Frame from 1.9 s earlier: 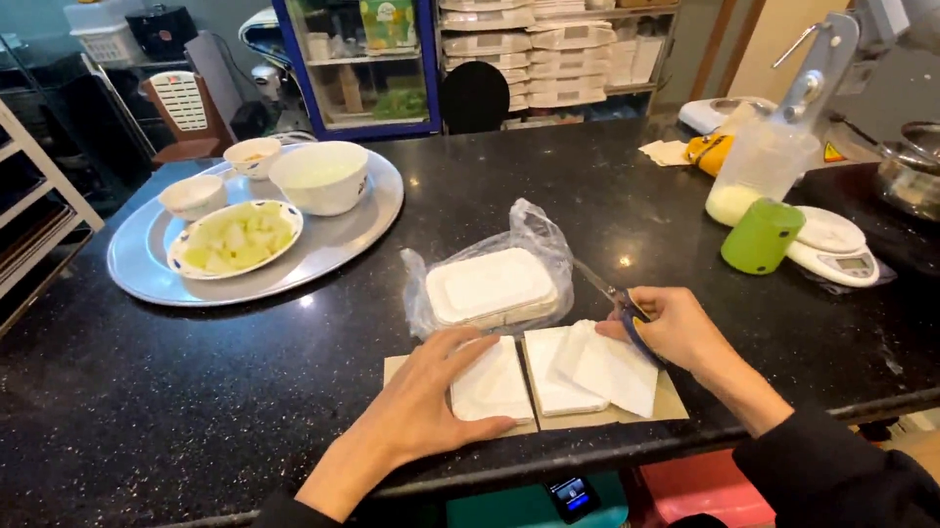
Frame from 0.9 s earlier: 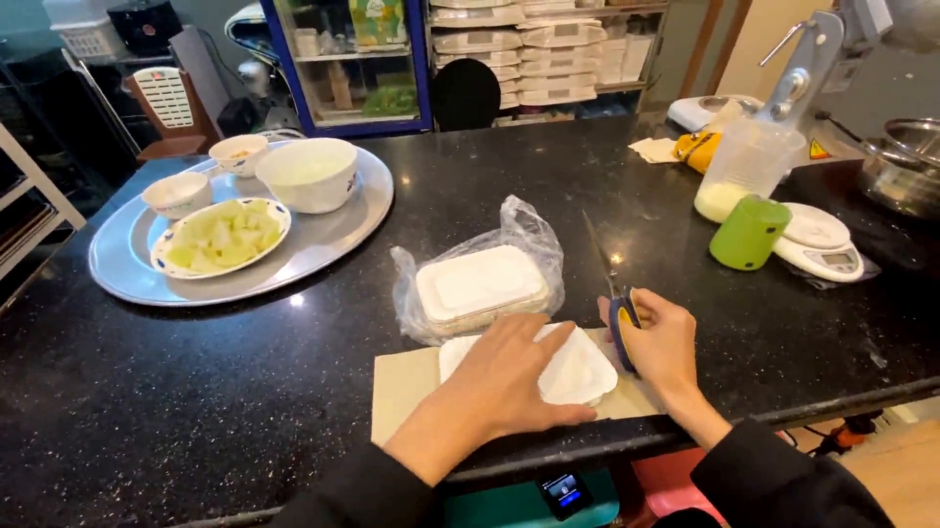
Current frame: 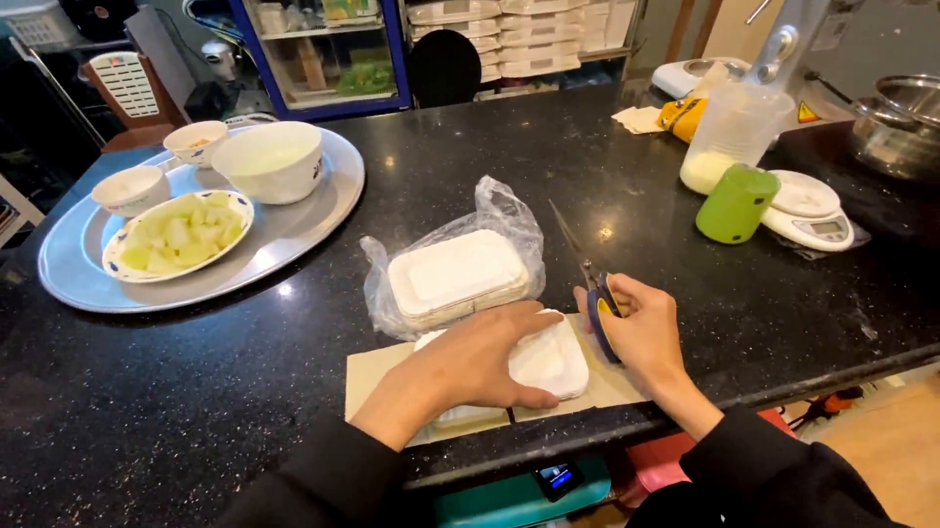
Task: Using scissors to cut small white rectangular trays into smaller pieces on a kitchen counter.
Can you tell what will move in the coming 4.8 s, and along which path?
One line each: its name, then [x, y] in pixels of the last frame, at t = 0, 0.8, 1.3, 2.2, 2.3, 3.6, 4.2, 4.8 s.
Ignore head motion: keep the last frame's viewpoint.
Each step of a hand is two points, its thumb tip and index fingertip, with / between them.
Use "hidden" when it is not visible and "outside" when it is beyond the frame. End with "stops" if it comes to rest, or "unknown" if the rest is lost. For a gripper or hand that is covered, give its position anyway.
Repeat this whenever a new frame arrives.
blue and yellow scissors: [593, 287] [607, 295] [596, 294] [612, 282] [612, 266] [515, 289] [514, 298] [514, 306]
white paper tray half: [552, 361] [546, 364] [498, 396] stops
white paper tray: [457, 270] [457, 270] [467, 266] [452, 233] [446, 195] [476, 184] [476, 191] [479, 204]
left hand: [557, 408]/[555, 316] [545, 415]/[555, 311] [466, 297]/[447, 242] [451, 285]/[412, 222] [451, 252]/[401, 187] [474, 257]/[443, 150] [473, 263]/[435, 157] [476, 278]/[439, 175]
right hand: [582, 306]/[587, 307] [585, 291]/[597, 314] [575, 301]/[587, 308] [583, 287]/[588, 287] [582, 273]/[583, 275] [489, 297]/[477, 328] [486, 296]/[495, 344] [484, 306]/[496, 347]

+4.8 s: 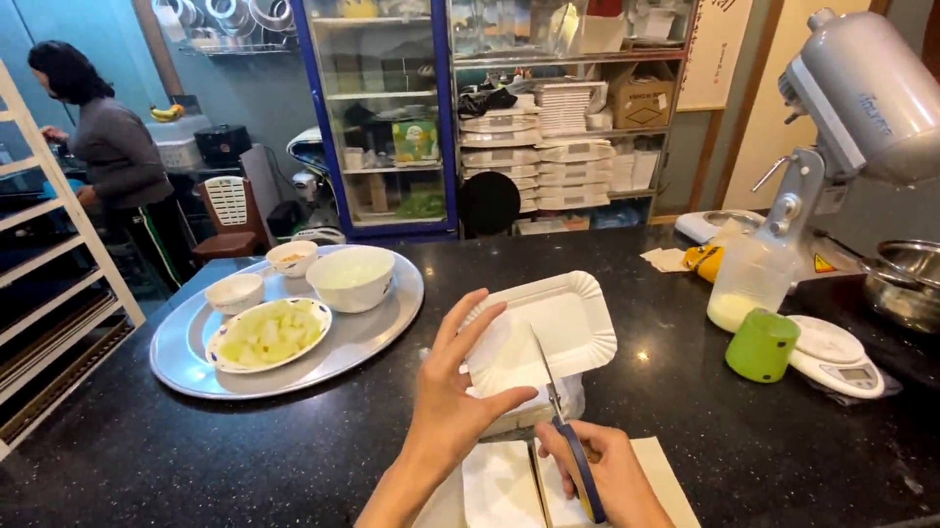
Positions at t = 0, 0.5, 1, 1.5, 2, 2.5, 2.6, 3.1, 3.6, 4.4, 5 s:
blue and yellow scissors: [561, 422] [566, 420] [570, 417] [575, 425] [650, 396] [619, 391] [618, 393] [587, 395] [615, 398] [633, 407] [631, 408]
white paper tray: [538, 333] [547, 350] [551, 354] [526, 382] [500, 465] [507, 482] stops
white paper tray half: hidden hidden hidden [592, 360] [613, 450] [619, 450] [624, 456] [588, 466] [580, 472] [593, 476] [570, 487]
left hand: [534, 394]/[510, 310] [544, 412]/[526, 331] [544, 417]/[527, 333] [547, 432]/[526, 340] [518, 521]/[504, 412] outside/[510, 439] outside/[509, 442] outside/[510, 442] [534, 509]/[519, 433] [604, 522]/[592, 436] [506, 417]/[473, 364]
right hand: [534, 420]/[544, 461] [542, 414]/[546, 455] [542, 416]/[545, 448] [549, 435]/[560, 470] [619, 394]/[628, 452] [596, 413]/[603, 417] [598, 413]/[607, 418] [569, 418]/[582, 417] [599, 409]/[619, 421] stops

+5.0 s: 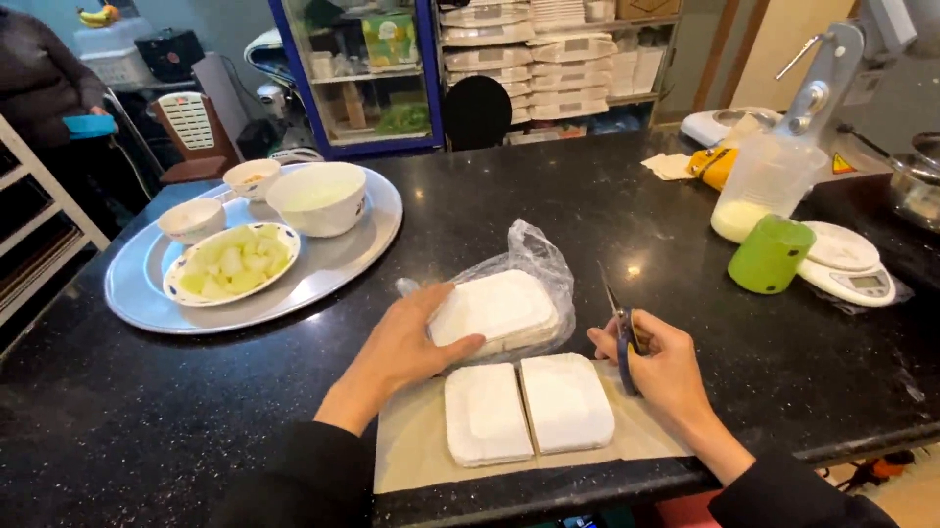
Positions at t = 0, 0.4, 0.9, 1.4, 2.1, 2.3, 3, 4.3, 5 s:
blue and yellow scissors: [621, 329] [622, 327] [562, 352] [545, 347] [546, 335] [544, 335] [548, 344] [564, 345] [559, 368]
white paper tray: [493, 308] [488, 303] [468, 168] [494, 204] [511, 233] [508, 235] [509, 244] [529, 280] [490, 318]
left hand: [486, 343]/[450, 288] [480, 338]/[446, 278] [465, 233]/[404, 141] [487, 275]/[447, 172] [500, 301]/[467, 201] [499, 305]/[466, 207] [499, 318]/[465, 214] [522, 353]/[496, 255] [503, 379]/[483, 274]
right hand: [590, 338]/[602, 340] [593, 335]/[603, 334] [525, 358]/[520, 367] [510, 349]/[502, 373] [520, 329]/[510, 369] [520, 336]/[517, 378] [520, 343]/[542, 391] [533, 336]/[545, 385] [526, 363]/[535, 413]

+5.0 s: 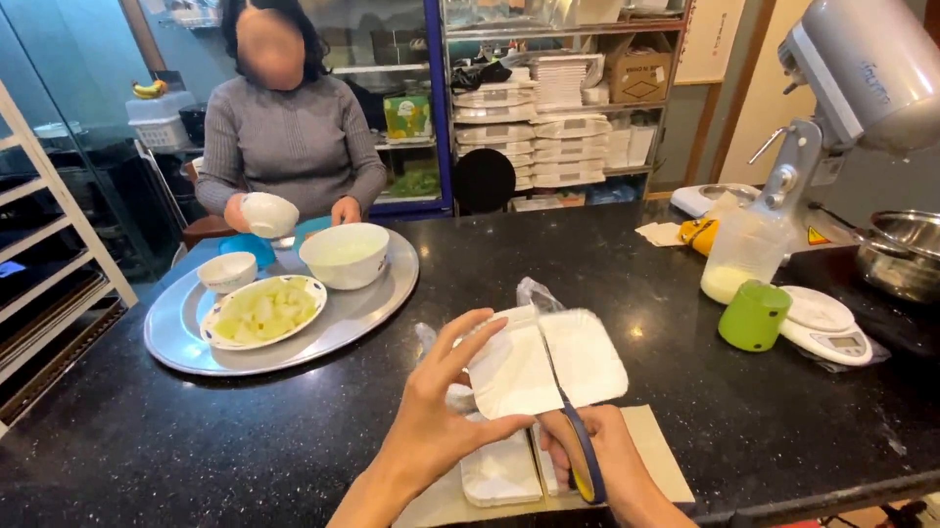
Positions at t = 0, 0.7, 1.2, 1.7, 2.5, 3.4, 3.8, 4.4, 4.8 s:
blue and yellow scissors: [570, 414] [620, 345] [599, 377] [619, 380] [621, 386] [622, 395] stops
white paper tray: [511, 364] [499, 453] stops
white paper tray half: [585, 356] [585, 356] [574, 438] [568, 445] stops
left hand: [523, 418]/[507, 324] [508, 503]/[498, 412] [508, 501]/[497, 415] [516, 476]/[504, 405] [503, 389]/[470, 339] [500, 385]/[466, 344] [499, 378]/[465, 343] [493, 379]/[464, 341] [501, 389]/[461, 342]
right hand: [539, 409]/[549, 456] [592, 356]/[595, 363] [610, 398]/[599, 405] [599, 391]/[615, 403] [594, 395]/[604, 398] stops

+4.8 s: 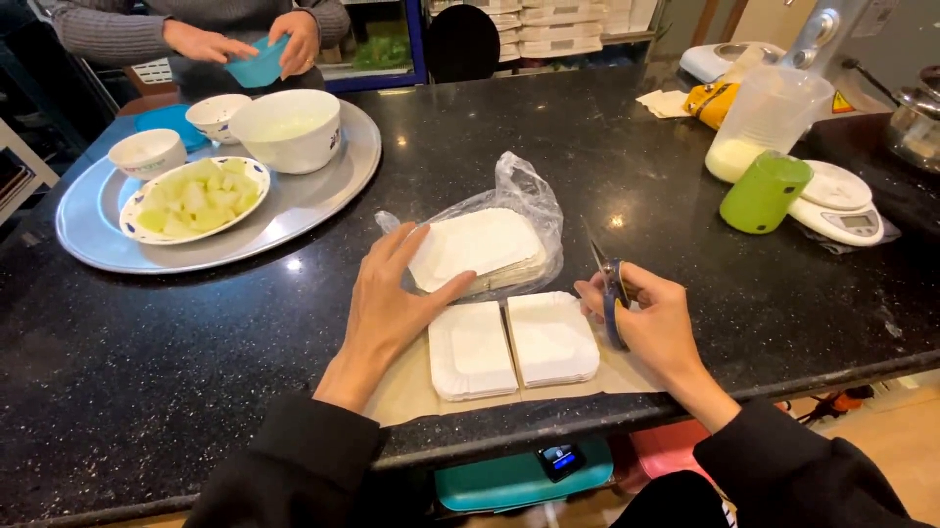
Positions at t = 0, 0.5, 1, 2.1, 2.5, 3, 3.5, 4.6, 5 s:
blue and yellow scissors: [608, 283] [620, 274] [595, 253] [533, 277] [534, 275] stops
white paper tray: [474, 248] [469, 242] [427, 169] [501, 161] [501, 164] [500, 166] [505, 166] [513, 186] [514, 192]
left hand: [472, 281]/[426, 229] [464, 289]/[417, 224] [431, 226]/[392, 154] [493, 237]/[466, 129] [495, 238]/[464, 131] [491, 245]/[461, 140] [494, 246]/[463, 143] [503, 263]/[483, 171] [506, 266]/[483, 173]
right hand: [579, 291]/[589, 290] [592, 277]/[596, 270] [579, 261]/[560, 266] [517, 268]/[495, 313] [516, 276]/[498, 312] [515, 283]/[512, 319] [511, 282]/[534, 329] [510, 272]/[505, 311] [507, 272]/[538, 327]

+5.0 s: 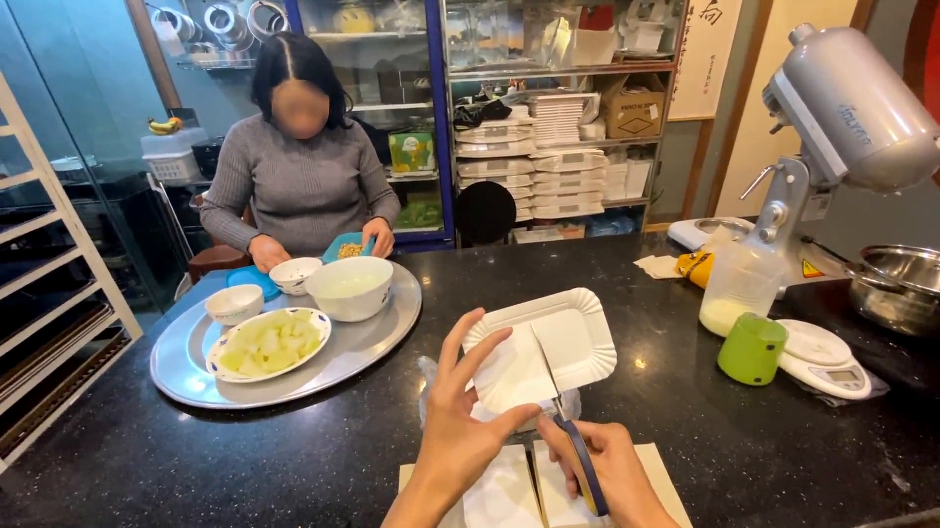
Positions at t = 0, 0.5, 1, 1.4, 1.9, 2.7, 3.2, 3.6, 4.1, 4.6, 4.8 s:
blue and yellow scissors: [562, 419] [566, 417] [571, 418] [568, 447] [634, 391] [610, 420] [632, 432] [629, 425] [627, 429] [637, 429] [615, 410]
white paper tray: [539, 349] [545, 361] [549, 362] [517, 404] [502, 485] stops
white paper tray half: hidden hidden hidden [591, 396] [591, 396] [576, 477] stops
white paper tray: [520, 400] [520, 400] [520, 400] [520, 400] [520, 400] [520, 400] [520, 400] [509, 384] [507, 385] [490, 361] [492, 295]
left hand: [535, 407]/[516, 336] [544, 421]/[524, 347] [548, 424]/[528, 347] [540, 447]/[515, 359] outside/[505, 445] outside/[506, 447] [497, 431]/[461, 377] [492, 422]/[468, 372] [489, 418]/[466, 373] [478, 402]/[455, 352] [484, 353]/[456, 296]
right hand: [535, 413]/[563, 465] [539, 417]/[548, 450] [545, 420]/[551, 450] [539, 445]/[550, 493] [606, 392]/[600, 403] [590, 429]/[605, 446] [601, 428]/[612, 435] [607, 428]/[615, 447] [603, 436]/[612, 449] [610, 426]/[614, 441] [586, 421]/[582, 426]

